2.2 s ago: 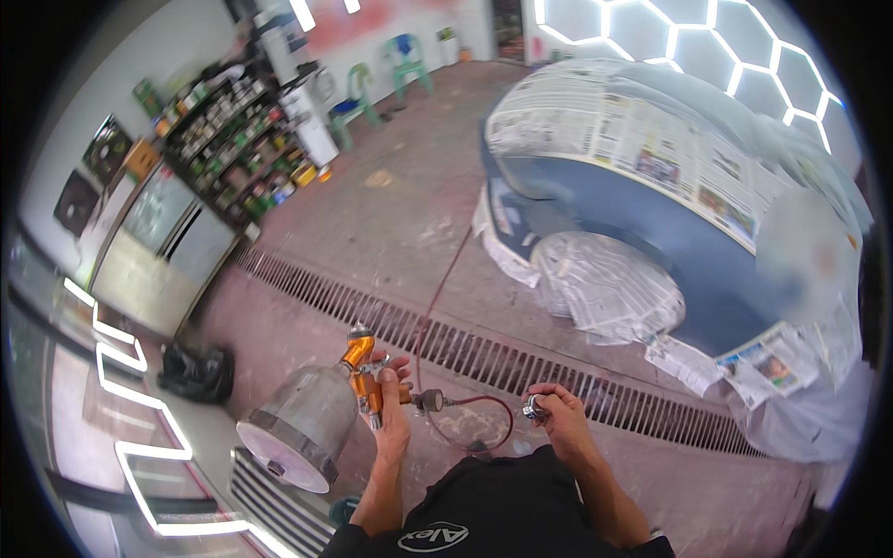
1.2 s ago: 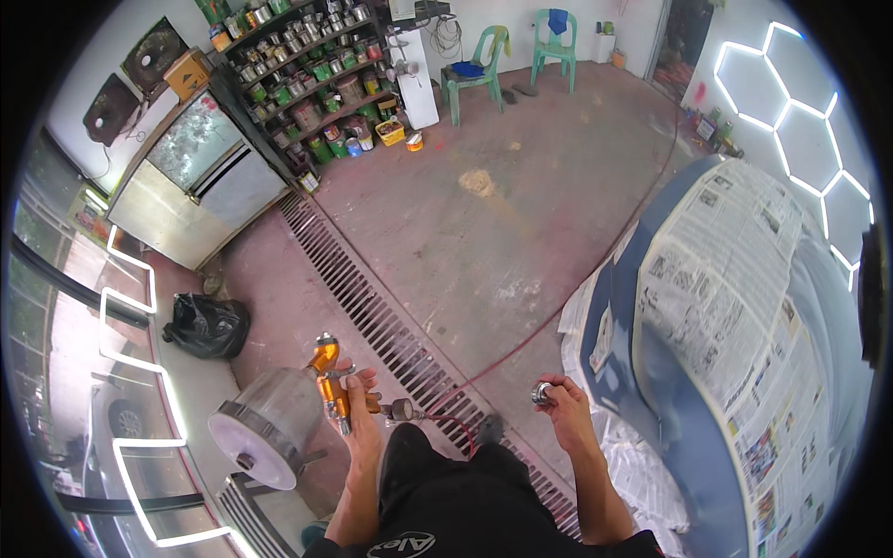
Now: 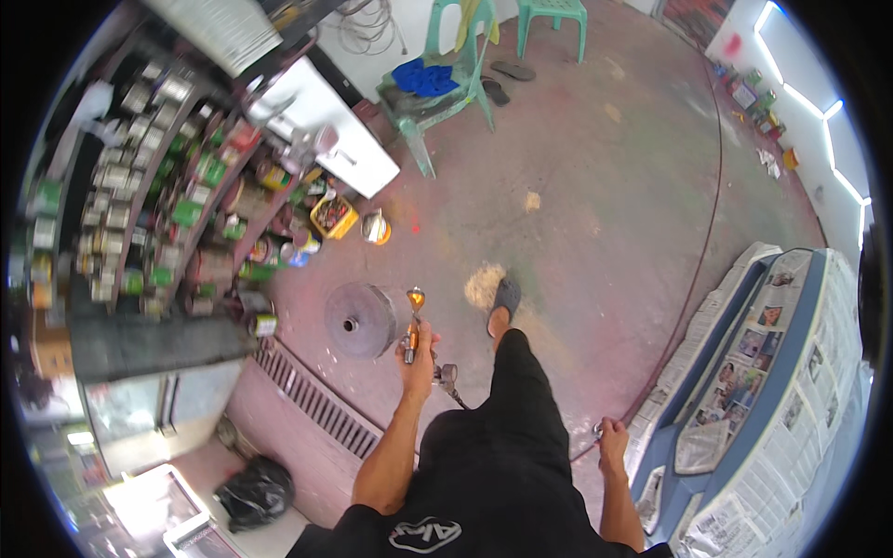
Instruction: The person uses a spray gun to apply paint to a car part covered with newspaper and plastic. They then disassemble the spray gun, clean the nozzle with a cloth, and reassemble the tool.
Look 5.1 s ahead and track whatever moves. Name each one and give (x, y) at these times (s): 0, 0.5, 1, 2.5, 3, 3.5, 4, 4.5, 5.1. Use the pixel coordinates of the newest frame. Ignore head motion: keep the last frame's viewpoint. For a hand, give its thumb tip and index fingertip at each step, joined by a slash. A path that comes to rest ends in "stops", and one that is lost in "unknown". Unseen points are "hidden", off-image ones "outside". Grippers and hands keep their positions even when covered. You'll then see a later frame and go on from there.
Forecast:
orange spray gun with paint cup: (388, 324) (409, 62) (440, 51) (459, 81) (532, 7) hidden hidden hidden hidden
silver nozzle air cap: (599, 431) (598, 330) (471, 361) (680, 160) (661, 53) outside (720, 11) (758, 37) hidden
left hand: (427, 320)/(429, 319) (433, 102)/(427, 110) (447, 82)/(435, 81) (451, 88)/(426, 95) (593, 34)/(588, 38) (678, 1)/(675, 2) (720, 11)/(720, 11) (757, 35)/(759, 39) (780, 98)/(777, 98)
right hand: (604, 416)/(601, 415) (605, 323)/(604, 323) (490, 347)/(492, 360) (683, 155)/(681, 163) (664, 49)/(662, 56) outside/(682, 0) (737, 21)/(733, 24) (777, 82)/(774, 85) (785, 133)/(783, 137)

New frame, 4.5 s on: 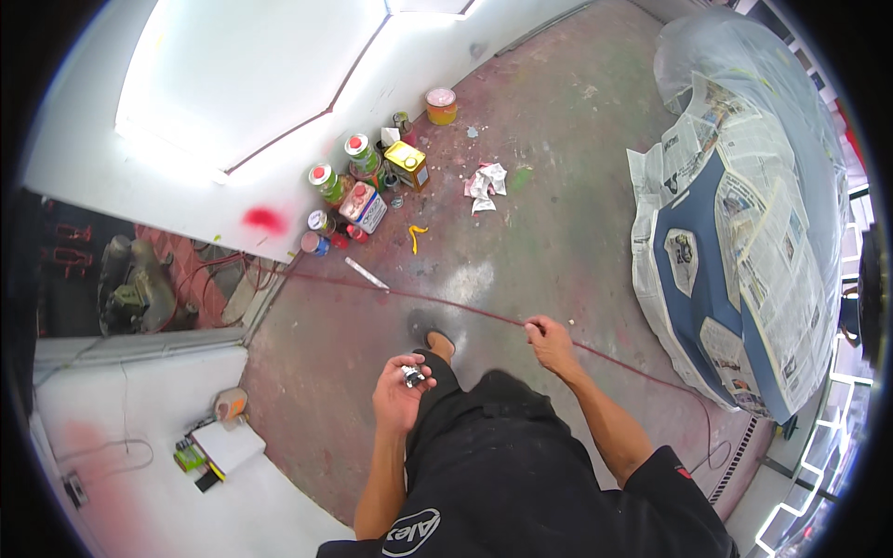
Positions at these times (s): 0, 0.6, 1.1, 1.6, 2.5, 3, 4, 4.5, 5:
silver nozzle air cap: (413, 375) hidden hidden hidden hidden hidden hidden hidden (450, 157)
white cloth: (487, 184) (487, 184) (487, 184) (491, 190) (446, 158) (445, 168) (506, 160) (514, 196) (496, 159)
yellow rectangular solvent can: (407, 165) (407, 165) (405, 168) (410, 169) (462, 169) (459, 176) (417, 155) stops
left hand: (400, 368)/(409, 362) (407, 164)/(411, 176) (423, 155)/(397, 177) (425, 166)/(401, 177) (461, 174)/(439, 162) (457, 170)/(432, 175) (429, 157)/(402, 167) (425, 151)/(401, 167) (446, 148)/(456, 152)
right hand: (529, 324)/(527, 324) (505, 198)/(509, 203) (490, 186)/(490, 184) (504, 185)/(507, 183) (457, 156)/(451, 164) (448, 164)/(441, 175) (520, 158)/(514, 160) (532, 198)/(524, 200) (511, 159)/(503, 161)

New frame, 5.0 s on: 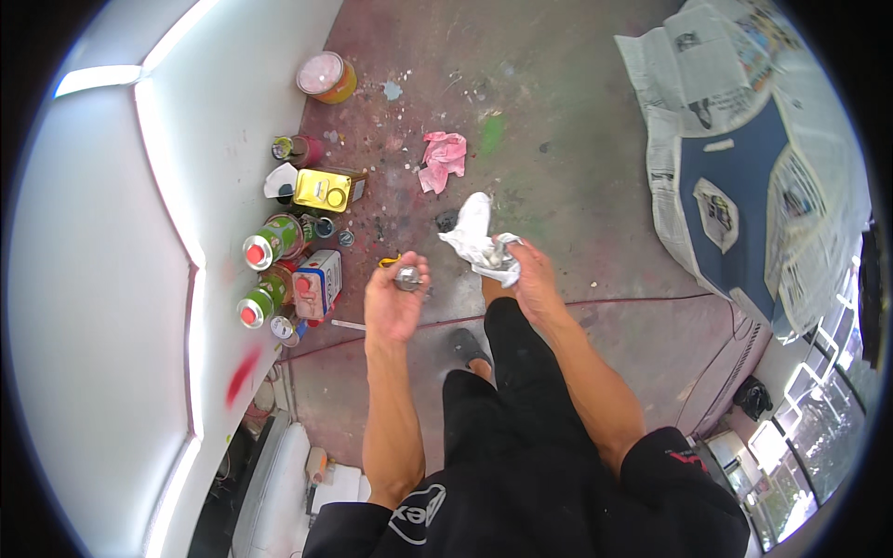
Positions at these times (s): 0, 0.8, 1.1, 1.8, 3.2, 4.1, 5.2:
silver nozzle air cap: (407, 278) hidden hidden hidden (741, 473) (769, 446) (790, 432)
white cloth: (480, 240) (608, 528) (644, 518) (651, 519) (731, 491) (753, 463) (787, 435)
left hand: (391, 262)/(409, 258) (623, 524)/(616, 508) (667, 516)/(661, 506) (660, 517)/(660, 510) (747, 469)/(742, 474) (774, 443)/(769, 447) (793, 431)/(789, 432)
right hand: (509, 243)/(493, 240) (620, 537)/(605, 527) (657, 521)/(651, 512) (654, 527)/(658, 514) (731, 496)/(732, 490) (755, 466)/(755, 463) (786, 432)/(789, 435)

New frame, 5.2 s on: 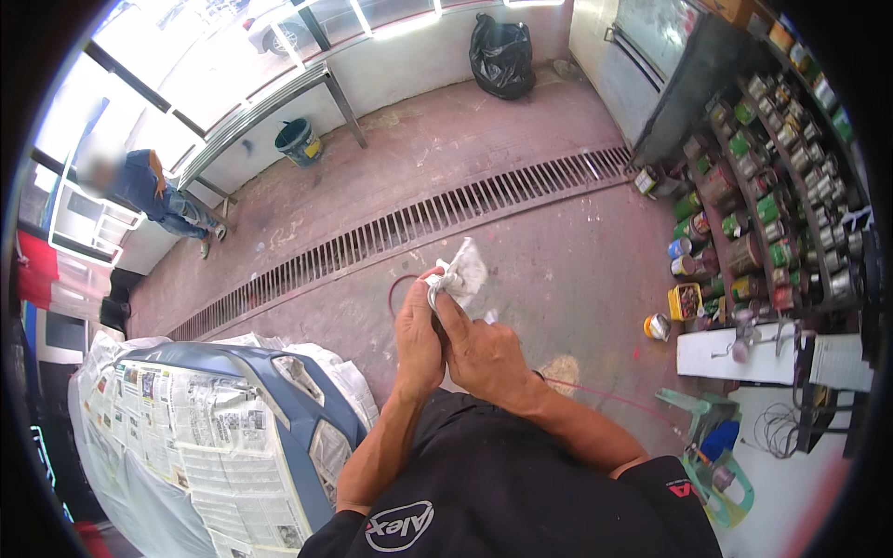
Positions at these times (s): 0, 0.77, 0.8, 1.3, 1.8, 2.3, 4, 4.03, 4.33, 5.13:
silver nozzle air cap: (434, 290) (420, 95) (414, 86) (381, 51) (358, 30) (316, 32) (251, 66) stops
white cloth: (460, 273) (437, 90) (433, 83) (402, 43) (368, 26) (332, 22) (283, 57) (283, 58) (275, 64) (261, 64)
left hand: (419, 284)/(445, 270) (404, 92)/(429, 89) (399, 86)/(424, 82) (367, 49)/(389, 48) (347, 30)/(357, 28) (305, 35)/(317, 29) (252, 65)/(246, 70) (252, 65)/(246, 71) (254, 67)/(243, 71) (252, 70)/(238, 70)
right hand: (450, 340)/(447, 291) (438, 99)/(437, 73) (436, 86)/(437, 67) (389, 58)/(391, 43) (370, 24)/(364, 17) (333, 21)/(331, 17) (281, 53)/(277, 58) (280, 54)/(277, 59) (274, 61)/(270, 66) (267, 60)/(260, 63)

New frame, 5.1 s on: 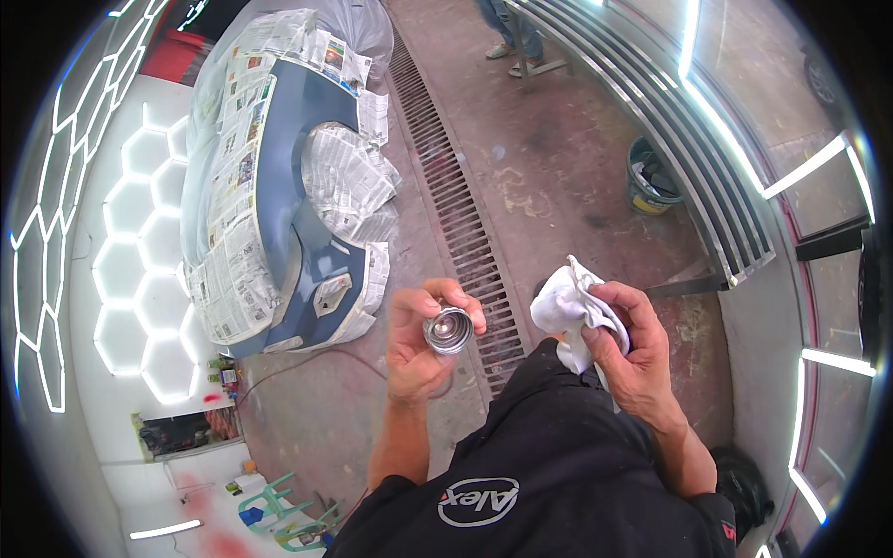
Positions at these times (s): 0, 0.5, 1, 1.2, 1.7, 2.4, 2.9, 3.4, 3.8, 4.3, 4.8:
silver nozzle air cap: (448, 329) (476, 328) (504, 339) (498, 328) (560, 345) (602, 382) (606, 405) (616, 380) (637, 353) (599, 270) (576, 281)
white cloth: (573, 310) (594, 296) (563, 334) (551, 318) (589, 386) (622, 417) (621, 419) (645, 336) (629, 407) (649, 334) (690, 292)
left hand: (454, 352)/(429, 308) (481, 352)/(459, 301) (507, 362)/(493, 315) (504, 353)/(499, 304) (552, 370)/(563, 311) (592, 412)/(626, 352) (581, 431)/(634, 404) (603, 430)/(642, 335) (625, 406)/(648, 308) (599, 311)/(594, 228) (569, 316)/(567, 242)
right hand: (590, 329)/(591, 292) (604, 312)/(614, 273) (547, 364)/(549, 326) (541, 374)/(514, 324) (590, 379)/(583, 280) (619, 430)/(640, 296) (633, 483)/(632, 314) (605, 452)/(626, 380) (613, 427)/(655, 370) (687, 318)/(678, 241) (668, 337)/(675, 301)

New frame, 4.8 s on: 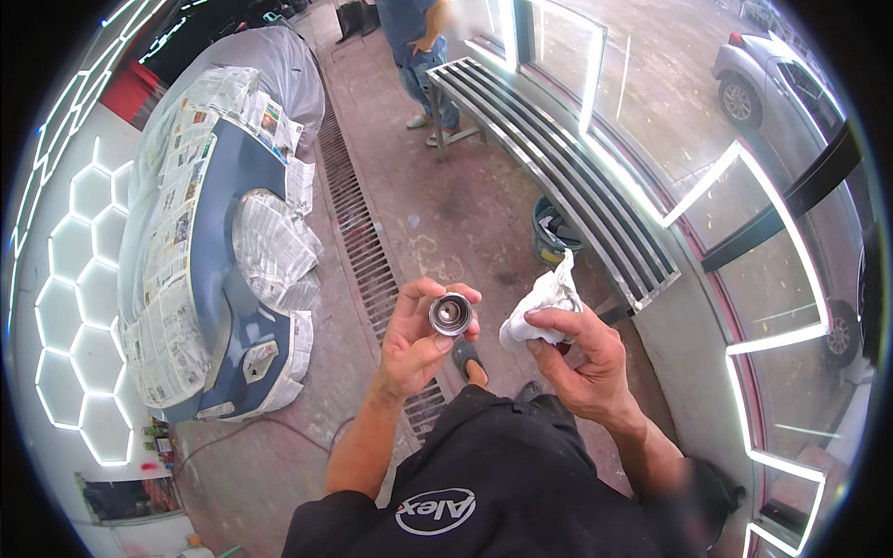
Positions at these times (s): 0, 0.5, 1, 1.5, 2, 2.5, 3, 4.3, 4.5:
silver nozzle air cap: (449, 314) (436, 318) (459, 304) (497, 292) (502, 281) (471, 280) (455, 284) (455, 304) (480, 306)
white cloth: (544, 307) (518, 321) (473, 341) (536, 288) (515, 309) (534, 290) (531, 311) (518, 311) (518, 315)
left hand: (448, 343)/(438, 284) (429, 346)/(428, 289) (458, 332)/(459, 284) (493, 315)/(501, 274) (500, 301)/(504, 245) (458, 297)/(478, 242) (437, 300)/(461, 240) (444, 325)/(458, 273) (475, 326)/(488, 285)
right hand: (535, 347)/(528, 315) (529, 352)/(504, 325) (483, 342)/(478, 284) (524, 342)/(480, 288) (530, 309)/(528, 238) (550, 299)/(547, 237) (552, 321)/(545, 265) (524, 342)/(530, 292) (511, 350)/(487, 305)

